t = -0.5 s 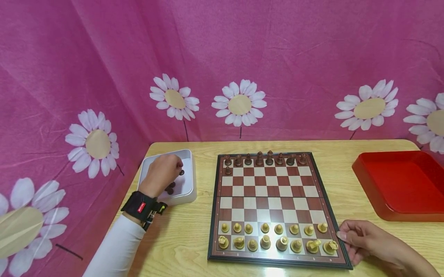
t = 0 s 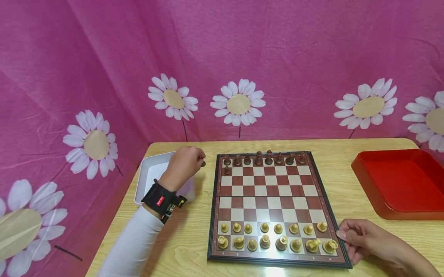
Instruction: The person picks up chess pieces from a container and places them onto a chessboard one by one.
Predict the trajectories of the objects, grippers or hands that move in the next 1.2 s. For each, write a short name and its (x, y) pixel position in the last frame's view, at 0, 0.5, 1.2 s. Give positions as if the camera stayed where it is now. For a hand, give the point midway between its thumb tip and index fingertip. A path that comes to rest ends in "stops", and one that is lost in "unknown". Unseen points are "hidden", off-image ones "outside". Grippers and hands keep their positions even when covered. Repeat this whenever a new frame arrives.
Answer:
dark brown pawn: (203, 164) (227, 162) (238, 170)
left hand: (207, 159) (230, 157) (242, 166)

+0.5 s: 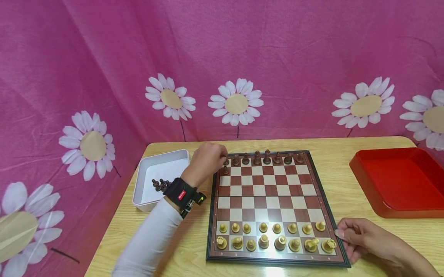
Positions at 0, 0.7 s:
dark brown pawn: (225, 162) (237, 170)
left hand: (228, 156) (241, 165)

